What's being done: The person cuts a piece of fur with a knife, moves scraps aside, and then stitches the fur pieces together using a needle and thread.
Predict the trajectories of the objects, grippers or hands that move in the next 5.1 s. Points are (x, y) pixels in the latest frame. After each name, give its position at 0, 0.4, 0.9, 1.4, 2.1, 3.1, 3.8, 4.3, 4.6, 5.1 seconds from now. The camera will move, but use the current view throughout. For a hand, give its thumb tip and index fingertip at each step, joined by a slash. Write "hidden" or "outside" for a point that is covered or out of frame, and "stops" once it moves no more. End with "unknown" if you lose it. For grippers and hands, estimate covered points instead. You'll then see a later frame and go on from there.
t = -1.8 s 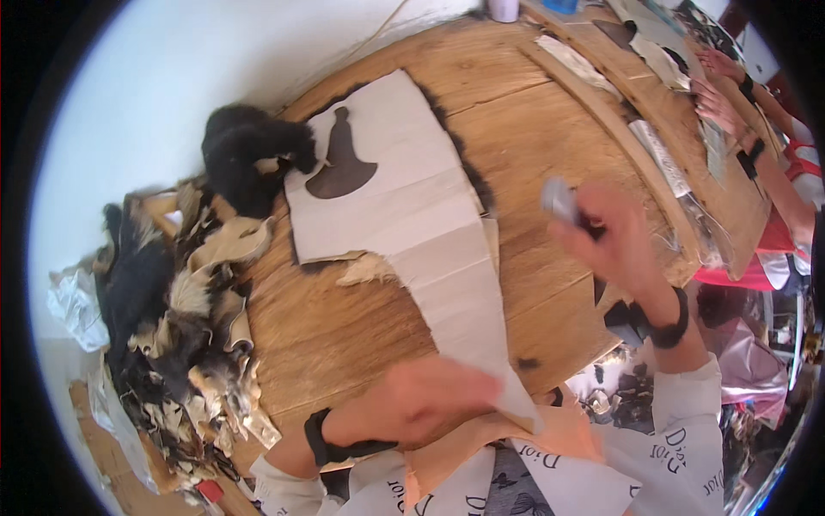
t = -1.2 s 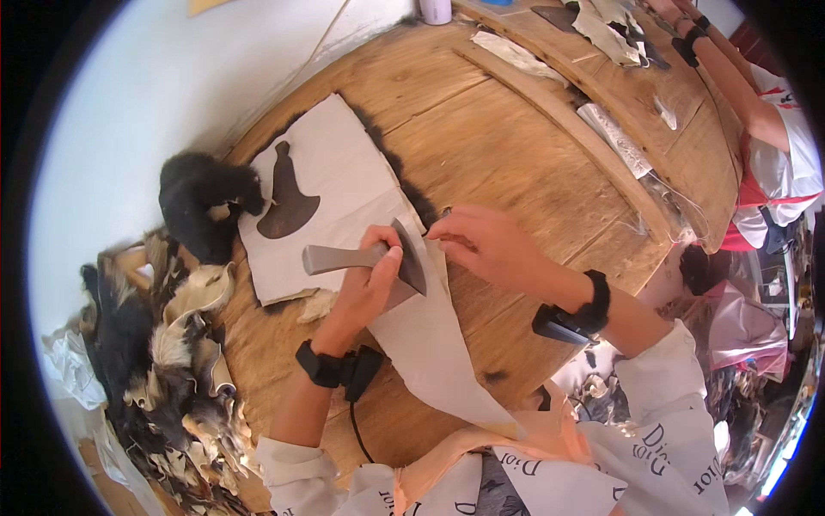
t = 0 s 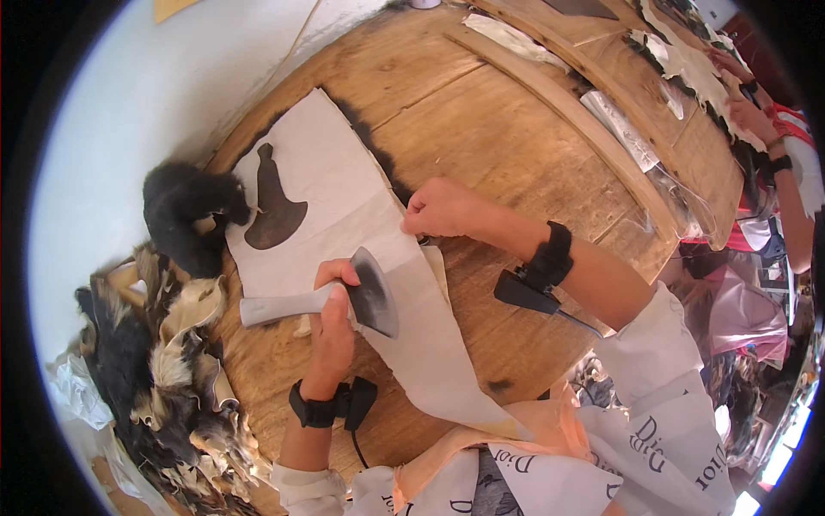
fan-bladed metal knife: (330, 301) (331, 295) (383, 285) (395, 282) (402, 285) (282, 266) (343, 274) (327, 277) (351, 289) (382, 288)
pieced black fur panel: (380, 239) (379, 234) (385, 241) (384, 237) (387, 247) hidden (347, 258) stops
small cream hide scrap: (303, 328) (303, 328) (303, 328) (303, 328) (303, 328) hidden (328, 316) (341, 314) (326, 319) (261, 353)
left hand: (339, 288)/(353, 284) (342, 278)/(355, 275) (402, 271)/(408, 272) (418, 276)/(421, 272) (427, 276)/(420, 276) (338, 306)/(327, 289) (324, 311)/(312, 316) (336, 319)/(328, 319) (300, 332)/(296, 335) (359, 332)/(350, 328)
right hand: (406, 228)/(421, 228) (408, 225)/(419, 227) (442, 253)/(442, 244) (437, 242)/(439, 237) (439, 247)/(441, 245) (287, 302)/(263, 257) (329, 293)/(325, 295) (321, 295)/(319, 294) (336, 304)/(334, 302) (362, 302)/(356, 304)

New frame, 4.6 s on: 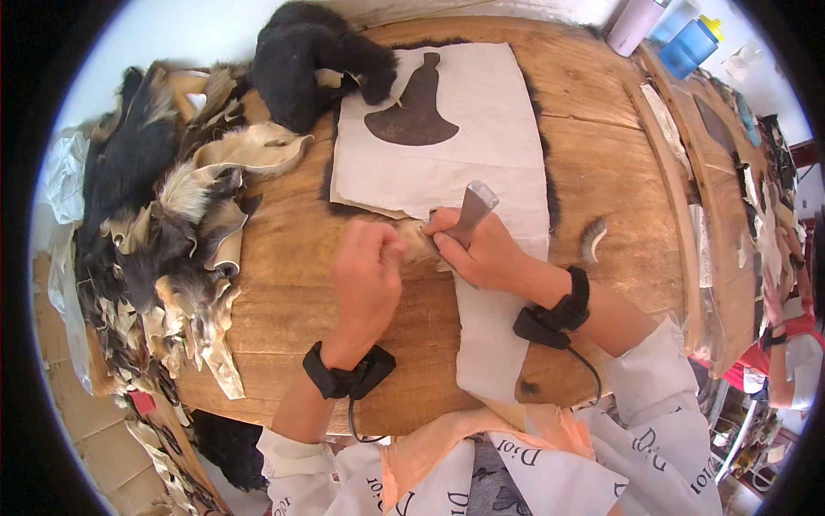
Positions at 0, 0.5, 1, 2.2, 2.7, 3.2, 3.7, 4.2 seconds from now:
fan-bladed metal knife: (464, 228) (496, 246) (481, 239) (547, 252) (569, 268) (551, 292) (548, 293) (569, 328)
white and tan paper pattern: (464, 174) (464, 174) (486, 199) (480, 158) stops
pieced black fur panel: (445, 200) (445, 200) (445, 200) (482, 237) (521, 236) stops
small cream hide scrap: (407, 240) (316, 232) stops
left hand: (389, 236)/(383, 237) (438, 272)/(431, 262) (454, 322)/(455, 315) (497, 323)/(508, 312) (489, 256)/(505, 230) (494, 244)/(505, 213) (495, 248)/(504, 218) (498, 243)/(514, 214)
right hand: (442, 233)/(437, 230) (471, 246)/(459, 245) (468, 238)/(454, 237) (527, 272)/(516, 265) (573, 268)/(570, 262) (543, 312)/(538, 303) (542, 311)/(539, 303) (558, 337)/(551, 326)

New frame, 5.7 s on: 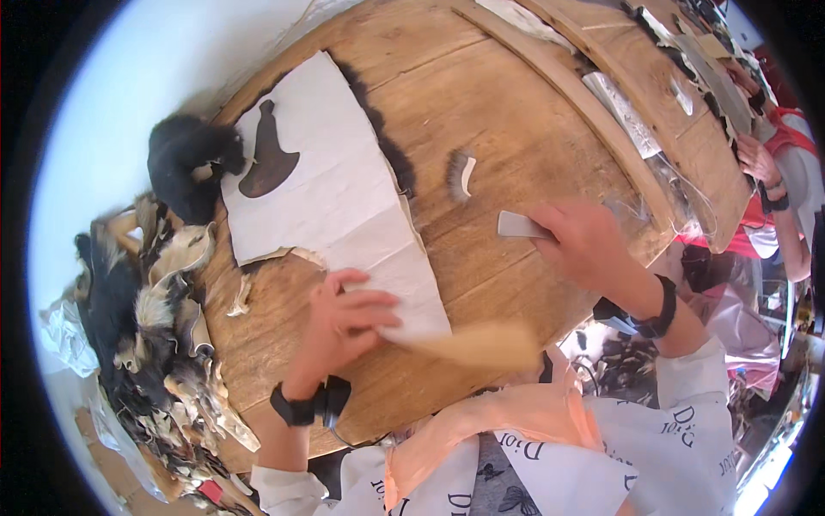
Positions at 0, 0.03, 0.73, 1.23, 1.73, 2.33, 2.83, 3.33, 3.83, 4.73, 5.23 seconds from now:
fan-bladed metal knife: (541, 228) (539, 229) (485, 172) (405, 250) (442, 261) (380, 248) (328, 245) (298, 238) (548, 163) (614, 182) (528, 113)
white and tan paper pattern: (348, 213) (346, 214) (308, 139) (303, 156) stops
pieced black fur panel: (355, 219) (355, 219) (355, 219) (349, 217) (355, 212) (346, 194) stops
long ragged fur strip: hidden hidden hidden hidden (385, 286) (372, 289) (341, 296) (295, 336) hidden hidden hidden
left hand: (380, 331)/(390, 314) (383, 346)/(397, 332) (326, 219)/(316, 215) (435, 309)/(428, 294) (417, 297)/(417, 285) (408, 302)/(406, 293) (355, 328)/(348, 313) (287, 387)/(276, 375) (295, 312)/(285, 296) (466, 235)/(485, 218) (262, 233)/(251, 207)
right hand: (542, 234)/(541, 224) (539, 234)/(537, 224) (480, 143)/(448, 158) (392, 272)/(389, 266) (420, 282)/(411, 275) (374, 270)/(364, 267) (333, 262)/(334, 258) (306, 262)/(336, 247) (503, 171)/(485, 157) (612, 198)/(615, 192) (514, 122)/(518, 113)

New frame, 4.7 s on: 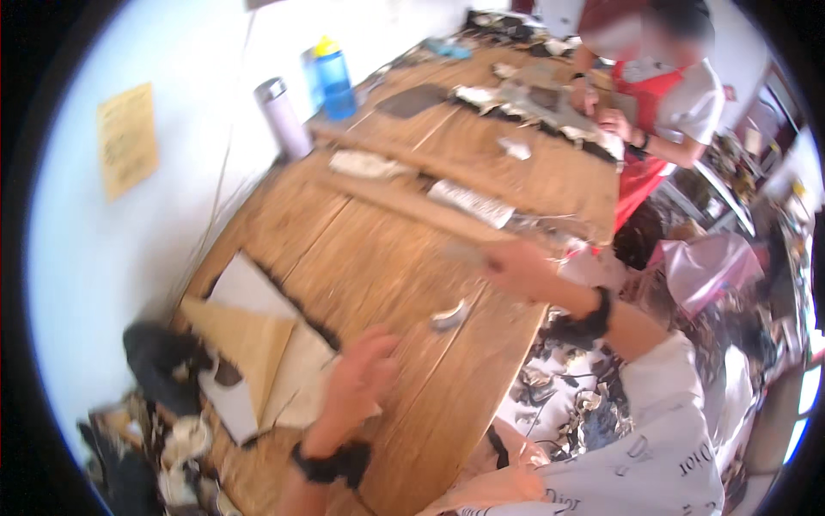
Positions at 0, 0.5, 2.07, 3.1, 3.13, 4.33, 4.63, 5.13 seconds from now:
fan-bladed metal knife: (483, 258) (392, 245) hidden hidden hidden (413, 251) stops
gray and black fur piece with cream backing: hidden hidden hidden (199, 507) (198, 510) (258, 455) (292, 469) (345, 430)
black fur piece with white tuft: (178, 505) (178, 505) (178, 505) outside outside outside outside hidden
left hand: (385, 366)/(394, 347) (239, 418)/(222, 399) (237, 457)/(224, 445) unknown
right hand: (487, 273)/(488, 265) (390, 255)/(390, 245) (303, 202)/(309, 201) (211, 468)/(201, 456) (212, 476)/(201, 467) (353, 454)/(343, 451) (377, 468)/(365, 467) (406, 363)/(414, 359)

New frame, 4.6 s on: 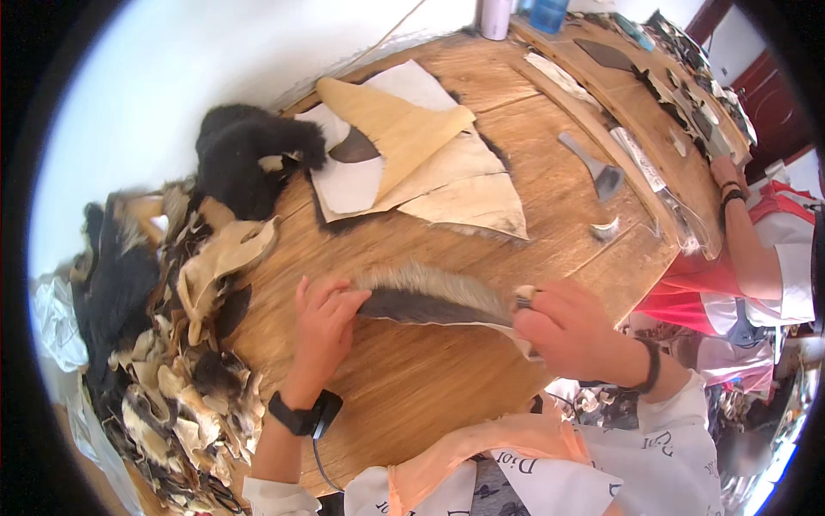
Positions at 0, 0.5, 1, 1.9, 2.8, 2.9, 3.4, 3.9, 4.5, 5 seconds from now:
white and tan paper pattern: (393, 135) (393, 135) (393, 135) (423, 169) (443, 199) (439, 201) (439, 201) (439, 181) (401, 134) (401, 134)
gray and black fur piece with cream backing: (436, 299) (499, 283) (506, 267) (523, 267) (521, 267) (521, 267) (521, 267) (521, 267) (509, 271) (499, 269)
needle with white thread: hidden hidden hidden hidden (688, 214) (678, 200) (648, 177) (633, 210) (590, 231) (581, 231)
left hand: (352, 314)/(362, 293) (412, 261)/(410, 251) (419, 227)/(417, 221) (467, 239)/(474, 215) (491, 351)/(526, 332) (493, 351)/(527, 332) (491, 350)/(531, 329) (462, 224)/(451, 226) (493, 246)/(501, 228) (494, 249)/(500, 235)
right hand: (525, 333)/(523, 325) (555, 254)/(558, 256) (561, 263)/(566, 263) (555, 260)/(564, 259) (632, 196)/(631, 195) (651, 179)/(650, 177) (640, 163)/(638, 163) (619, 210)/(617, 205) (521, 248)/(522, 237) (514, 250)/(518, 238)

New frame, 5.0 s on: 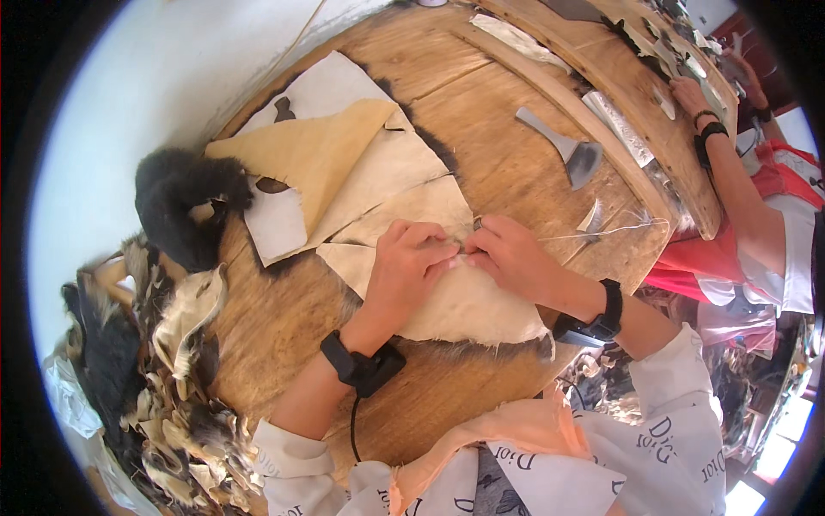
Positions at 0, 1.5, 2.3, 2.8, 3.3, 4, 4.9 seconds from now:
needle with white thread: (548, 239) (552, 231) (487, 247) (483, 233) (469, 249) (529, 232) (595, 237)
right hand: (472, 263)/(473, 251) (472, 259)/(468, 231) (480, 251)/(467, 227) (472, 235)/(468, 227) (473, 255)/(467, 233) (468, 268)/(453, 258) (683, 222)/(685, 201)

